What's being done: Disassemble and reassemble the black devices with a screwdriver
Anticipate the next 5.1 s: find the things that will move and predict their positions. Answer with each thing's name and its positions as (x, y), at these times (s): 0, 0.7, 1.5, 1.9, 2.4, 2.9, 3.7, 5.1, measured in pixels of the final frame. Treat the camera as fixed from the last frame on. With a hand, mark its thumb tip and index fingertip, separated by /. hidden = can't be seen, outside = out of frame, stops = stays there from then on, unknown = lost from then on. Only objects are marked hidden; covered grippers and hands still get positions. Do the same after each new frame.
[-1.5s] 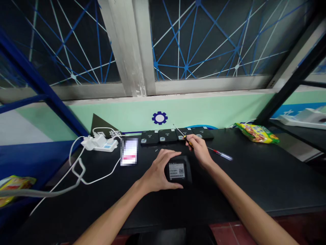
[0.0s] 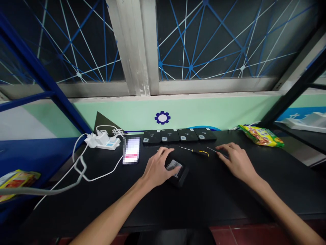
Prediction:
red and blue screwdriver: (218, 152) (222, 153) (211, 180) (211, 179) (204, 177) (204, 180) (203, 184) (207, 179)
left hand: (180, 167)/(176, 150) (177, 163)/(173, 155) (182, 191)/(191, 171) (182, 191)/(191, 171) (184, 192)/(190, 171) (188, 189)/(191, 170) (189, 189)/(191, 168) (186, 182)/(188, 162)
right hand: (218, 152)/(217, 149) (224, 153)/(221, 152) (207, 180)/(209, 185) (208, 180)/(212, 185) (202, 174)/(207, 183) (200, 175)/(199, 180) (196, 184)/(202, 193) (203, 180)/(208, 188)

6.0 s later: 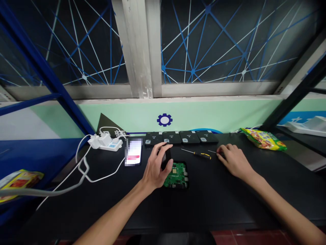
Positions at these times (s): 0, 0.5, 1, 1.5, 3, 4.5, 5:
yellow and black screwdriver: (200, 154) (195, 153) (191, 148) (188, 156) (196, 151) stops
black device base with green circuit board: (176, 175) (176, 175) (176, 175) (177, 174) (182, 164) (183, 164) (183, 162)
right hand: (218, 153)/(219, 153) (195, 154)/(195, 152) (193, 149)/(192, 153) (183, 162)/(182, 162) (188, 152)/(183, 152) (188, 151)/(185, 151) (190, 149)/(186, 149)

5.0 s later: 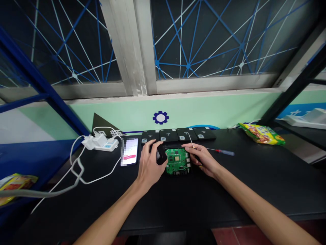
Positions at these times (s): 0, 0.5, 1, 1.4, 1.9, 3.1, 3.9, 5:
yellow and black screwdriver: (194, 148) (193, 148) (192, 148) (192, 148) (192, 149) (193, 148) (189, 151) (188, 152)
right hand: (186, 148)/(182, 148) (185, 148)/(181, 147) (184, 149)/(180, 148) (185, 149)/(180, 146) (185, 148)/(180, 147) (187, 146)/(181, 147) (182, 155)/(180, 152) (184, 154)/(181, 153)

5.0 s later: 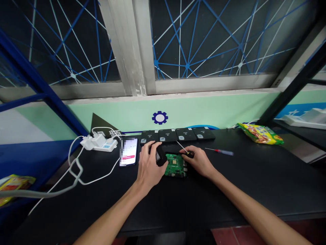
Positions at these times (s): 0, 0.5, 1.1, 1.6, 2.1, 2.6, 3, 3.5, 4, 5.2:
yellow and black screwdriver: (187, 152) (191, 150) (186, 160) (185, 157) (187, 154) (187, 159) (187, 157) (188, 156) (186, 157) (192, 144)
black device cover with label and metal plate: (160, 156) (161, 157) (158, 154) (159, 155) (156, 158) (166, 165) (169, 164) (177, 171) (176, 174) (175, 176)
black device base with green circuit board: (175, 165) (176, 162) (174, 155) (174, 152) (173, 152) (175, 150) stops
left hand: (163, 158)/(162, 143) (164, 159)/(164, 144) (162, 156)/(160, 142) (162, 156)/(161, 142) (163, 159)/(158, 142) (162, 153)/(171, 147) (167, 156)/(172, 149) (179, 182)/(181, 160) (177, 183)/(180, 167) (178, 185)/(178, 171)
right hand: (184, 155)/(181, 153) (183, 154)/(183, 152) (182, 166)/(177, 163) (181, 161)/(179, 159) (182, 156)/(180, 154) (178, 160)/(175, 159) (179, 158)/(182, 163) (180, 158)/(182, 165) (179, 160)/(181, 167) (193, 144)/(193, 136)

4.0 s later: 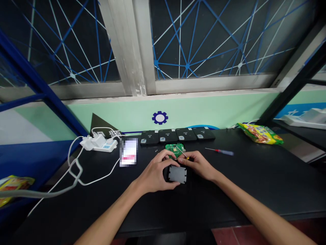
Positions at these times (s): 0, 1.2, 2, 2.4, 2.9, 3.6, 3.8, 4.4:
yellow and black screwdriver: (186, 157) (192, 144) (194, 150) (193, 151) (191, 153) (187, 154) (189, 155) (192, 155)
right hand: (179, 160)/(181, 167) (194, 144)/(194, 136) (196, 143)/(189, 136) (194, 144)/(189, 144) (192, 149)/(187, 146) (192, 147)/(184, 153) (198, 143)/(186, 157) (201, 140)/(187, 155)

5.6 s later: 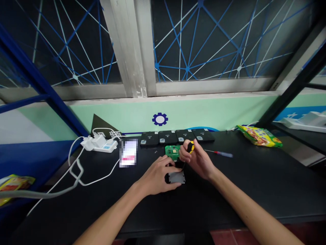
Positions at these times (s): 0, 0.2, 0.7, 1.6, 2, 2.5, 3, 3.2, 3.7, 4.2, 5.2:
yellow and black screwdriver: (188, 152) (189, 152) (189, 154) (191, 153) (192, 152) (190, 154) (189, 153) (190, 153) (193, 153) (193, 153) (195, 151)
left hand: (180, 185)/(184, 172) (180, 185)/(184, 172) (180, 185)/(184, 172) (180, 184)/(184, 172) (180, 184)/(184, 172) (180, 185)/(184, 171) (180, 185)/(183, 171) (178, 185)/(179, 170) (177, 184)/(174, 172) (178, 184)/(174, 171) (180, 180)/(179, 167)
right hand: (194, 138)/(189, 151) (197, 136)/(189, 155) (193, 140)/(189, 158) (197, 140)/(193, 152) (198, 139)/(193, 156) (195, 139)/(189, 158) (193, 142)/(189, 154) (194, 140)/(189, 152) (197, 138)/(194, 156) (195, 138)/(195, 157) (200, 137)/(201, 155)

